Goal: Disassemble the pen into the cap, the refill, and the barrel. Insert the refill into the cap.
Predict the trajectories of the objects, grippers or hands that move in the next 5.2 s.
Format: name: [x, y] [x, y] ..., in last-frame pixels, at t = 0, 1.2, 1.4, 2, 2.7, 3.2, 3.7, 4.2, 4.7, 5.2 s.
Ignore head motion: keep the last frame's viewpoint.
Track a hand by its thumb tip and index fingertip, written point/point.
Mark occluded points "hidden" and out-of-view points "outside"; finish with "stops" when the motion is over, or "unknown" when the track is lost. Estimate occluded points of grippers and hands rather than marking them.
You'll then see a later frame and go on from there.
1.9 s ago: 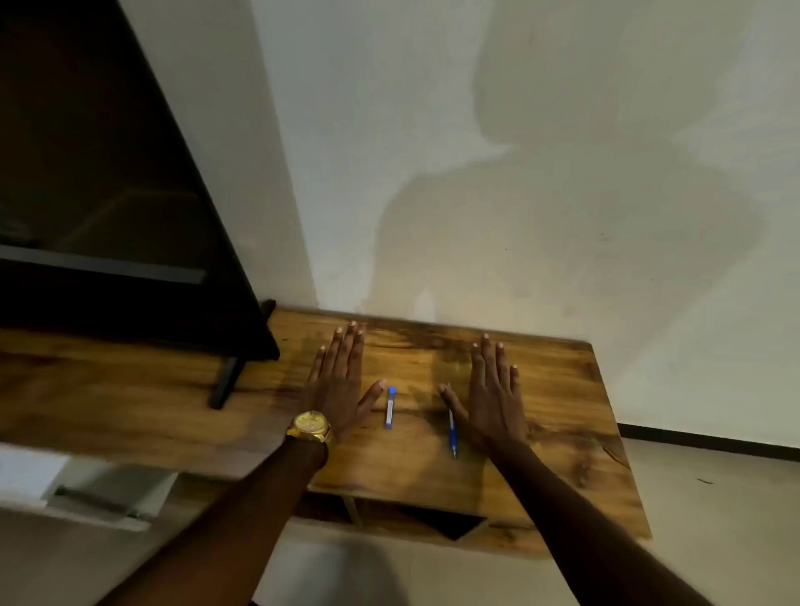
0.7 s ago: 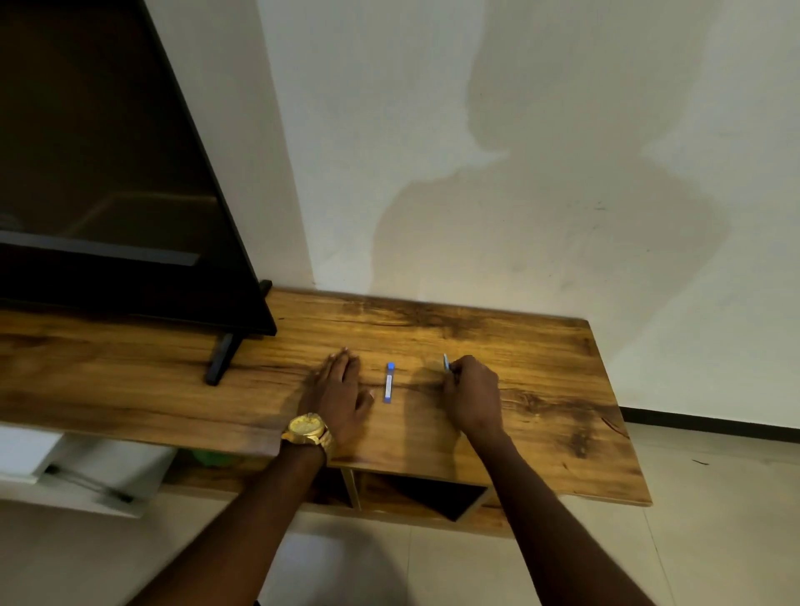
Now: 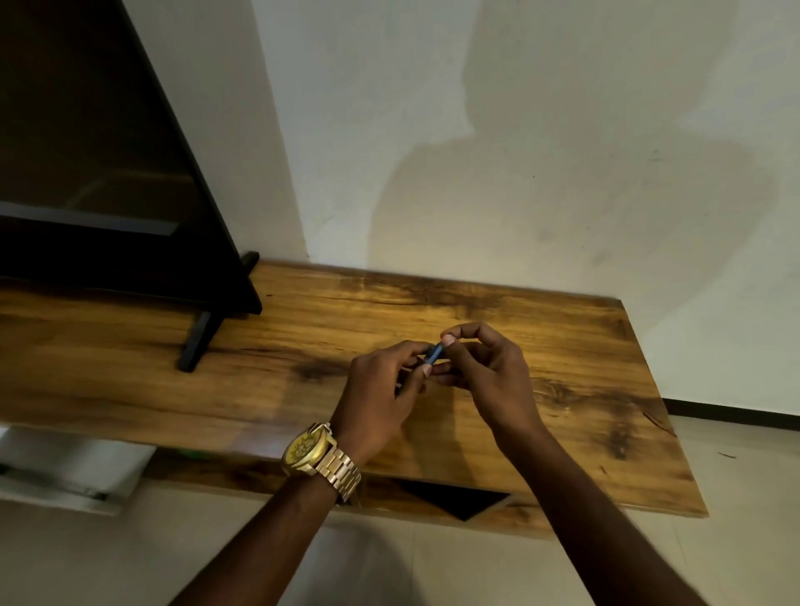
blue mechanical pencil: [429, 360] [434, 368] [437, 370] [443, 375] [438, 410] [436, 414] stops
clear lead refill tube: [398, 363] [398, 363] [398, 363] [398, 363] [398, 363] [398, 363] [400, 365] [397, 362] [435, 353] [441, 358]
blue refill tube cap: [396, 350] [396, 350] [396, 350] [396, 350] [396, 350] [396, 350] [398, 351] [406, 352] [449, 338] [472, 333]
small translucent pencil end cap: hidden [486, 358] [484, 361] [477, 369] [470, 379] stops
tiny white pencil eraser: hidden [449, 350] [449, 353] [456, 356] hidden hidden [494, 373] stops
left hand: [427, 362]/[435, 343] [435, 371]/[444, 365] [437, 375]/[439, 367] [444, 379]/[441, 369] [451, 387]/[444, 376] [452, 395]/[434, 392] [398, 367]/[381, 356] [399, 364]/[391, 362] [431, 363]/[426, 354] [434, 364]/[430, 353]
right hand: [451, 338]/[446, 339] [474, 361]/[478, 359] [468, 373]/[473, 372] [460, 355]/[455, 357] [495, 355]/[499, 361] [499, 359]/[506, 368] [516, 336]/[517, 351] [518, 329]/[514, 341] [458, 336]/[450, 338] [483, 334]/[477, 338]

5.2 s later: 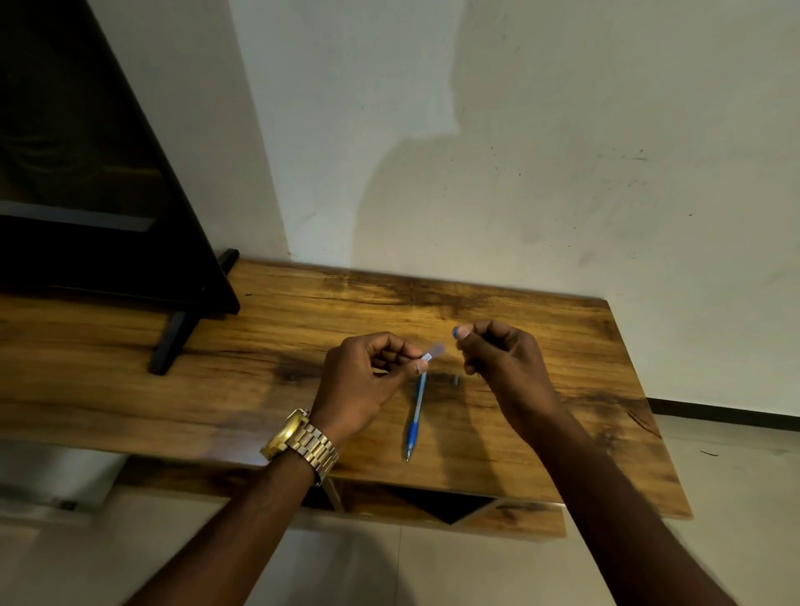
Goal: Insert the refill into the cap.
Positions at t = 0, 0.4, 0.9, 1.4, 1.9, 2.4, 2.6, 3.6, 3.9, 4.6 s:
clear lead refill tube: [425, 359] [404, 335] [405, 335] [451, 348] [477, 362] [477, 349] [458, 342] [383, 361] hidden hidden
blue refill tube cap: [458, 332] [504, 357] [501, 368] stops
thin pencil lead: hidden hidden hidden hidden hidden [490, 365] [489, 362] [501, 369] [473, 369] [439, 332]
left hand: [419, 364]/[415, 353] [401, 345]/[394, 336] [403, 346]/[397, 337] [444, 356]/[442, 345] [483, 360]/[483, 347] [476, 343]/[480, 333] [456, 335]/[457, 328] [387, 350]/[385, 324] [450, 362]/[449, 343] [428, 343]/[424, 342]
right hand: [469, 334]/[463, 338] [507, 353]/[507, 356] [528, 330]/[520, 334] [546, 329]/[467, 303] [547, 331]/[472, 298] [551, 332]/[478, 302] [556, 333]/[482, 303] [566, 322]/[488, 304] [538, 319]/[458, 310] [463, 326]/[446, 326]

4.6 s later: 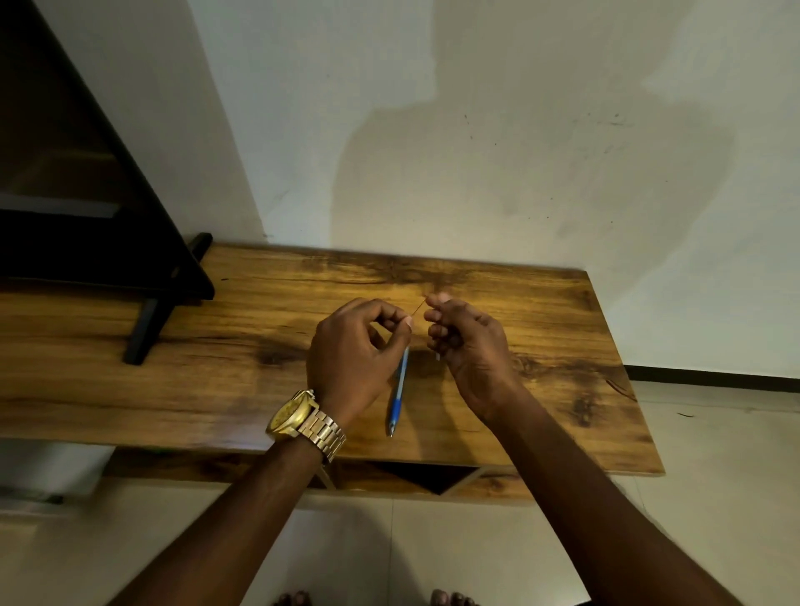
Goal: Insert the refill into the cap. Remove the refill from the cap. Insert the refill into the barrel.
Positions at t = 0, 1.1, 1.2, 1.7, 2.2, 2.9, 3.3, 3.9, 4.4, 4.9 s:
blue mechanical pencil: [399, 390] [410, 326] [410, 322] [412, 327] [413, 329] [414, 330] [421, 326] [407, 319] [413, 322] [415, 332]
tiny white pencil eraser: [462, 348] [462, 348] [462, 348] [462, 348] [462, 348] [462, 348] [462, 348] hidden hidden [447, 309]
left hand: [407, 320]/[403, 320] [410, 329]/[402, 325] [409, 326]/[402, 319] [410, 331]/[404, 319] [412, 332]/[406, 321] [413, 333]/[408, 321] [419, 333]/[417, 326] [411, 324]/[403, 312] [409, 331]/[408, 319] [410, 335]/[412, 318]
right hand: [442, 302]/[425, 303] [484, 290]/[483, 290] [473, 292]/[473, 290] [463, 298]/[461, 293] [462, 300]/[459, 297] [453, 307]/[452, 304] [496, 296]/[480, 297] [468, 346]/[466, 340] [471, 296]/[466, 301] [462, 312]/[457, 310]

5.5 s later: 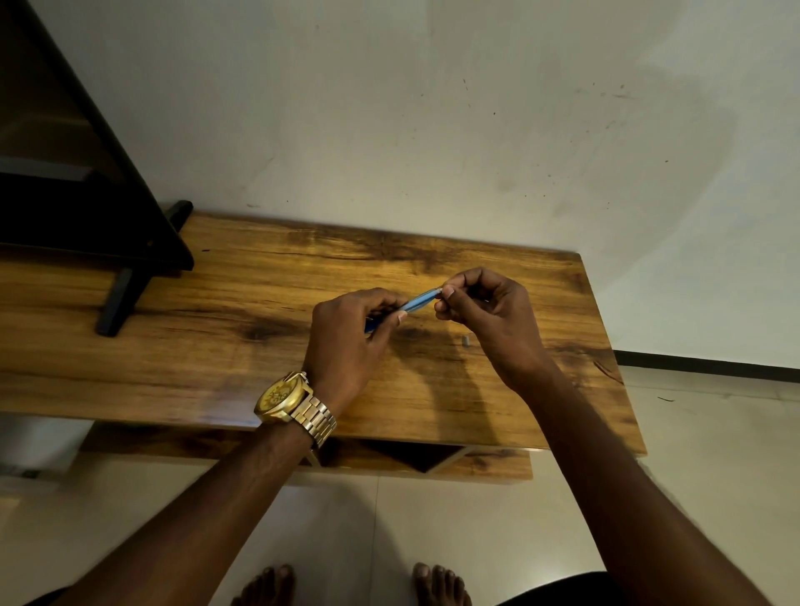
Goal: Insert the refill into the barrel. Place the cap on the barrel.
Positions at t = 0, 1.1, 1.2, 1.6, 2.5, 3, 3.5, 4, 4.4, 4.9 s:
blue mechanical pencil: [405, 309] [413, 308] [406, 295] [394, 299] [412, 315] [412, 319] [421, 319] [400, 342] stops
clear lead refill tube: hidden hidden hidden hidden hidden [316, 338] [316, 338] [316, 338] [324, 332] [331, 325]
small translucent pencil end cap: [465, 341] [465, 341] [465, 341] [458, 319] [450, 289] [444, 295] [442, 286] [408, 306] stops
tiny white pencil eraser: hidden [440, 283] [425, 260] [409, 253] hidden hidden hidden hidden hidden hidden
left hand: [399, 311]/[404, 294] [406, 313]/[408, 300] [402, 304]/[401, 293] [395, 301]/[391, 290] [410, 320]/[411, 305] [410, 324]/[411, 307] [418, 325]/[414, 316] [410, 333]/[397, 335] [395, 315]/[381, 319] [332, 327]/[326, 321]
right hand: [451, 293]/[447, 293] [468, 279]/[458, 283] [485, 275]/[480, 283] [471, 338]/[475, 339] [455, 291]/[449, 283] [452, 296]/[446, 291] [472, 280]/[463, 284] [475, 317]/[478, 307] [478, 319]/[477, 311] [482, 318]/[480, 313]

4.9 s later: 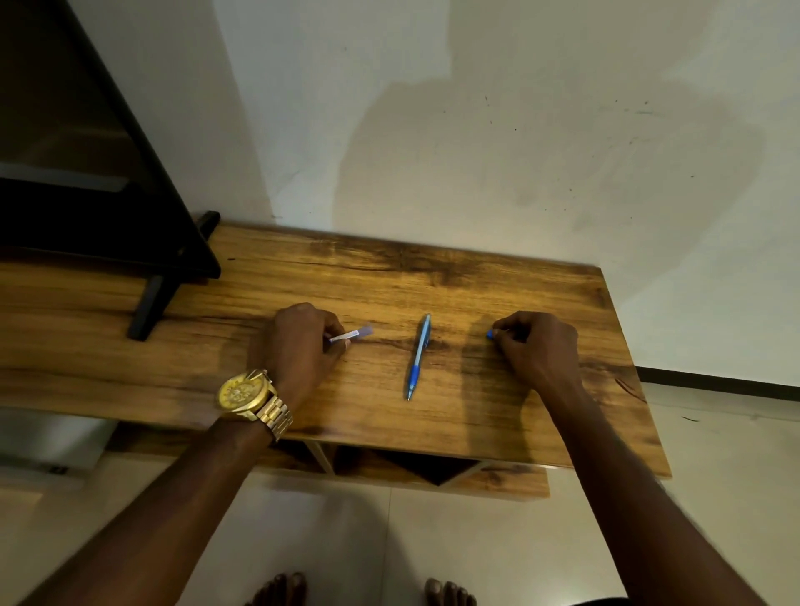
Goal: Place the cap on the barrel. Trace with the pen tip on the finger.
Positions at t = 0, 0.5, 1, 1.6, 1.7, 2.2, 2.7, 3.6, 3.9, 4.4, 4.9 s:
blue mechanical pencil: [419, 356] [419, 356] [419, 356] [419, 356] [419, 356] [419, 356] [414, 357] [542, 315] [533, 303] [507, 312] [503, 309]
clear lead refill tube: [349, 335] [358, 319] [407, 311] [415, 321] [413, 324] [399, 317] [369, 334] stops
blue refill tube cap: [491, 334] [471, 319] [449, 302] [443, 312] [442, 319] [410, 299] [372, 313] stops
small translucent pencil end cap: [428, 317] [428, 317] [428, 317] [428, 317] [428, 317] [428, 317] [419, 317] [599, 276] [589, 275] [556, 275] [557, 270]
left hand: [349, 337]/[343, 331] [358, 327]/[350, 319] [399, 324]/[395, 312] [405, 329]/[403, 315] [404, 330]/[402, 316] [394, 330]/[387, 322] [371, 332]/[361, 333] [380, 381]/[335, 314] [394, 380]/[331, 308] stops
right hand: [498, 331]/[497, 326] [475, 342]/[481, 342] [451, 306]/[450, 296] [450, 317]/[446, 307] [450, 322]/[445, 313] [450, 305]/[450, 297] [407, 330]/[428, 329] [594, 258]/[562, 309] [582, 259]/[559, 306] [548, 262]/[533, 306] [546, 255]/[531, 299]

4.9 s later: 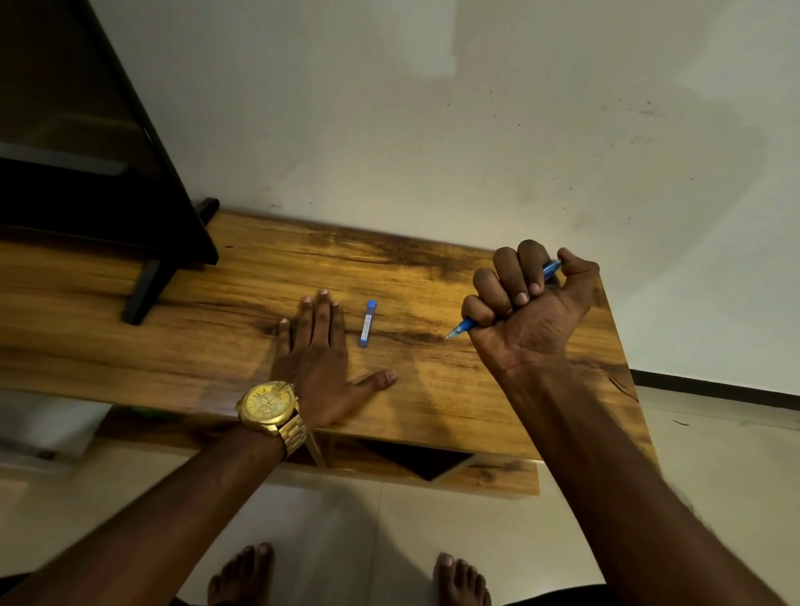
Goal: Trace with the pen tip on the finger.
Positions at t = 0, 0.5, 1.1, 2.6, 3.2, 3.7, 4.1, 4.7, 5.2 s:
right hand: [547, 249]/[530, 292] [553, 239]/[530, 300] [543, 241]/[532, 300] [519, 237]/[515, 300] [518, 236]/[512, 298] [520, 236]/[513, 298] [523, 238]/[519, 299] stops

